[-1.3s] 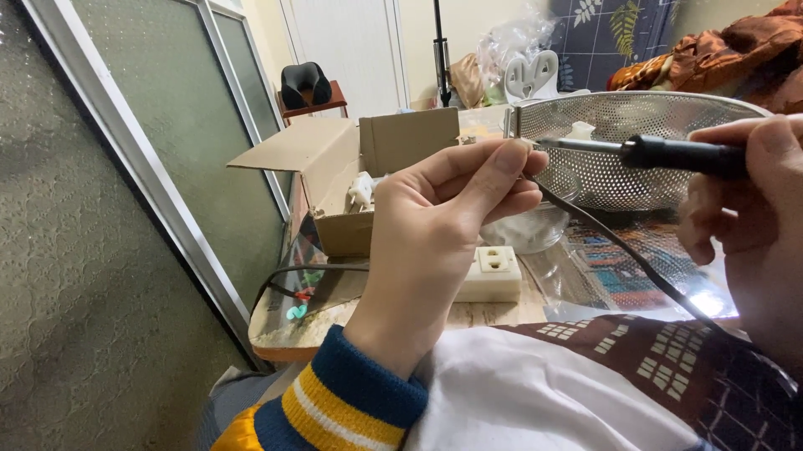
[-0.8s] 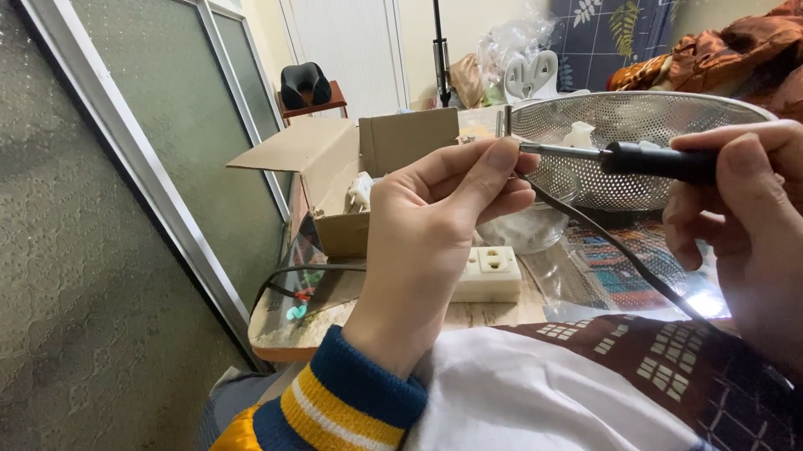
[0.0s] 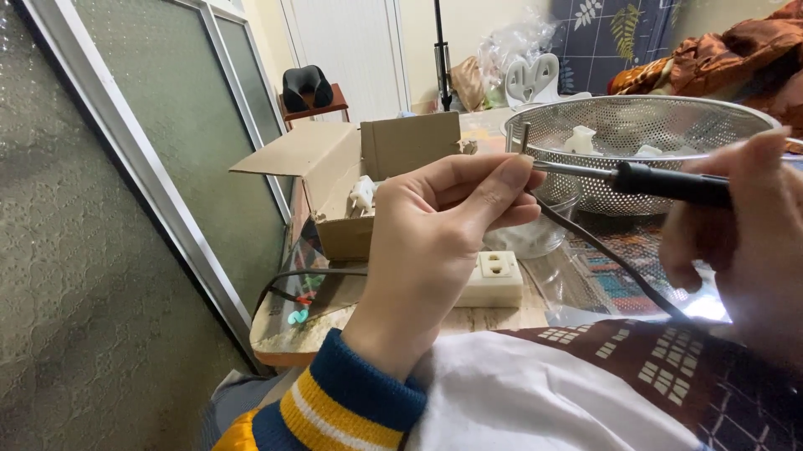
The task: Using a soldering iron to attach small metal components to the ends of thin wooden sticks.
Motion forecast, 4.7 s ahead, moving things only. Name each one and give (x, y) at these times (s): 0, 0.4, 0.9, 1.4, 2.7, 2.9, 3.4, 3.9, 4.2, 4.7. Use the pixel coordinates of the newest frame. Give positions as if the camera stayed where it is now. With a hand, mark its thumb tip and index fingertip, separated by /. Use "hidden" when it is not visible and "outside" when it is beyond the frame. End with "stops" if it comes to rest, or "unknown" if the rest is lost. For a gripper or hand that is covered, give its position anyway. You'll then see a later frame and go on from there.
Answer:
black-handled tool with metal shaft: (646, 180) (644, 180) (650, 175) (654, 167) (656, 164) (649, 164) (651, 165) (645, 168) stops
dark electrical cord: (621, 262) (618, 264) (621, 268) (628, 248) (635, 258) (633, 257) (639, 252) (637, 251) (639, 258) (634, 259)
right hand: (768, 135)/(676, 179) (753, 136)/(672, 179) (748, 144)/(703, 159) (722, 151)/(689, 162) (728, 138)/(696, 163) (722, 138)/(691, 158) (720, 137)/(688, 159) (709, 144)/(679, 162) (732, 130)/(692, 150) (700, 155)/(683, 125)

